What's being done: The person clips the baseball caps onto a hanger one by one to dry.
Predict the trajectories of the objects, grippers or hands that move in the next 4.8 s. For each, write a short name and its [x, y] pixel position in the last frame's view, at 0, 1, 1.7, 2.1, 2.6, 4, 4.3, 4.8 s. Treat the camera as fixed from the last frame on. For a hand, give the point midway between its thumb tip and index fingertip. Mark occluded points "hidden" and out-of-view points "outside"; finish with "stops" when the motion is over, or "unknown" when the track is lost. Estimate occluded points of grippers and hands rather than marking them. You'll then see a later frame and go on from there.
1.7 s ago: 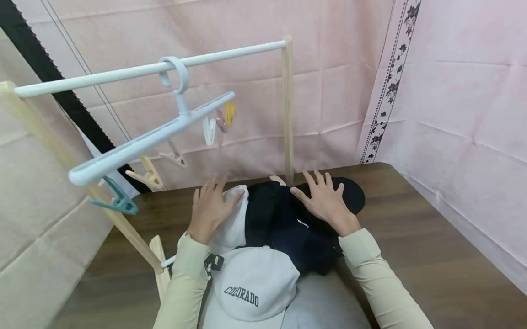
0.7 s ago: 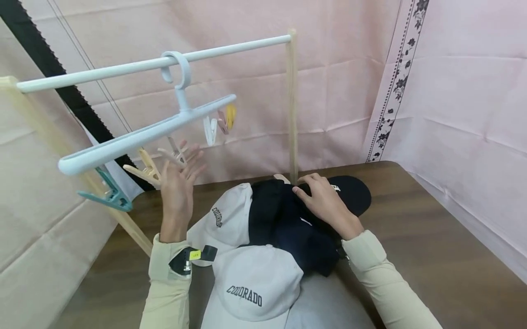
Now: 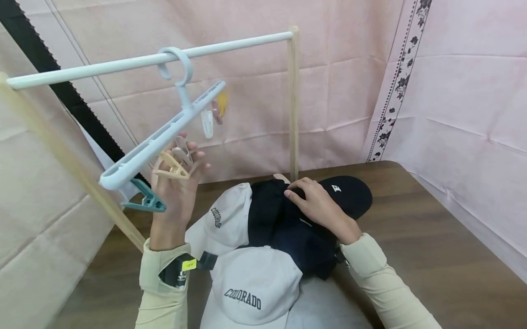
light blue clip hanger: [181, 123] [187, 123] [189, 123] [190, 121] [190, 122] [191, 119] [192, 117] [192, 114]
black COLORADO baseball cap: [270, 210] [267, 215] [265, 215] [265, 213] [266, 207] [267, 177] [250, 172] [249, 186]
left hand: [179, 143] [191, 141] [196, 140] [199, 139] [200, 139] [200, 137] [201, 134] [193, 130]
right hand: [285, 191] [273, 206] [272, 205] [272, 197] [272, 186] [250, 136] [244, 126] [231, 137]

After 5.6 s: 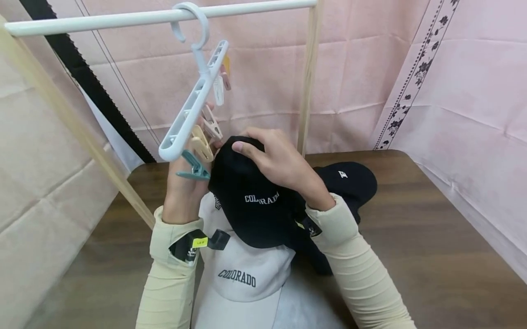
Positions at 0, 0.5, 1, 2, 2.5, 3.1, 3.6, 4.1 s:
black COLORADO baseball cap: [253, 190] [245, 195] [245, 194] [241, 186] stops
left hand: [200, 115] [199, 112] [200, 110] [193, 121] [200, 119] [206, 119] [214, 123] [221, 130]
right hand: [235, 151] [222, 151] [218, 149] [219, 143] [216, 142] [216, 139] [221, 137] [234, 143]

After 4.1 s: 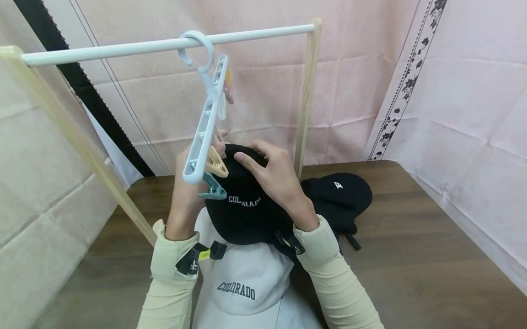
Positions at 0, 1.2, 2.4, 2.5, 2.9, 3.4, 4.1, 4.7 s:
light blue clip hanger: [211, 110] [208, 102] [216, 102] stops
black COLORADO baseball cap: [243, 195] [214, 202] [209, 200] [209, 200] [211, 197] [215, 181] [215, 168] [216, 163]
left hand: [222, 143] [179, 129] [184, 136] [186, 136] [189, 134] [190, 136] [191, 131] [207, 134]
right hand: [235, 155] [268, 140] [280, 118] [281, 116] [284, 120] [287, 132] [277, 147] [268, 154]

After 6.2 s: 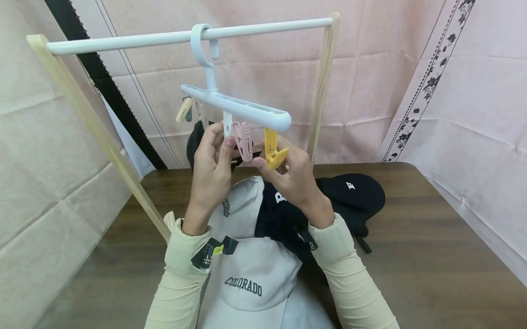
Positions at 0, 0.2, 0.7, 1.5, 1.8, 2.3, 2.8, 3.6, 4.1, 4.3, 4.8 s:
light blue clip hanger: [222, 102] [220, 102] [214, 103] [200, 110] [195, 109] [196, 106] [197, 106] [203, 106] [211, 106] stops
navy baseball cap with white R: [297, 241] [297, 241] [297, 241] [297, 241] [297, 241] [297, 241] [317, 254] [315, 250] [305, 248] [300, 250] [302, 245]
left hand: [231, 130] [230, 127] [224, 129] [211, 124] [202, 128] [193, 128] [192, 129] [201, 127] [211, 125] stops
right hand: [257, 155] [259, 160] [270, 163] [292, 212] [300, 238] [299, 252] [291, 256] [285, 219] [288, 213] [291, 212] [284, 201]

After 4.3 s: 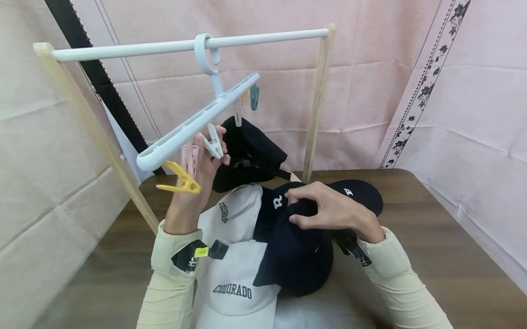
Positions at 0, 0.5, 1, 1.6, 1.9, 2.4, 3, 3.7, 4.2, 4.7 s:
navy baseball cap with white R: [299, 249] [301, 243] [295, 229] [265, 208] [258, 210] [253, 205] [253, 205] [248, 204] [243, 203] [242, 200]
right hand: [289, 216] [283, 205] [277, 189] [259, 173] [247, 169] [238, 166] [236, 167] [232, 164] [227, 162] [227, 156]

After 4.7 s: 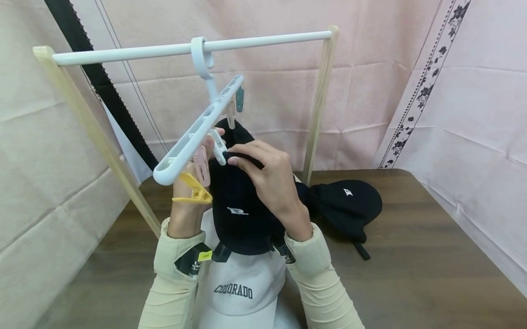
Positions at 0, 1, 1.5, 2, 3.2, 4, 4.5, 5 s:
light blue clip hanger: [208, 117] [209, 117] [208, 117] [213, 118] [220, 112] [216, 119] [220, 112] [217, 110]
navy baseball cap with white R: [245, 202] [247, 200] [246, 202] [243, 198] [237, 196] [230, 196] [233, 197] [239, 190]
left hand: [216, 127] [215, 135] [211, 135] [210, 138] [230, 150] [225, 148] [234, 148] [236, 147]
right hand: [228, 157] [230, 154] [233, 158] [241, 161] [260, 165] [252, 171] [263, 176] [273, 200]

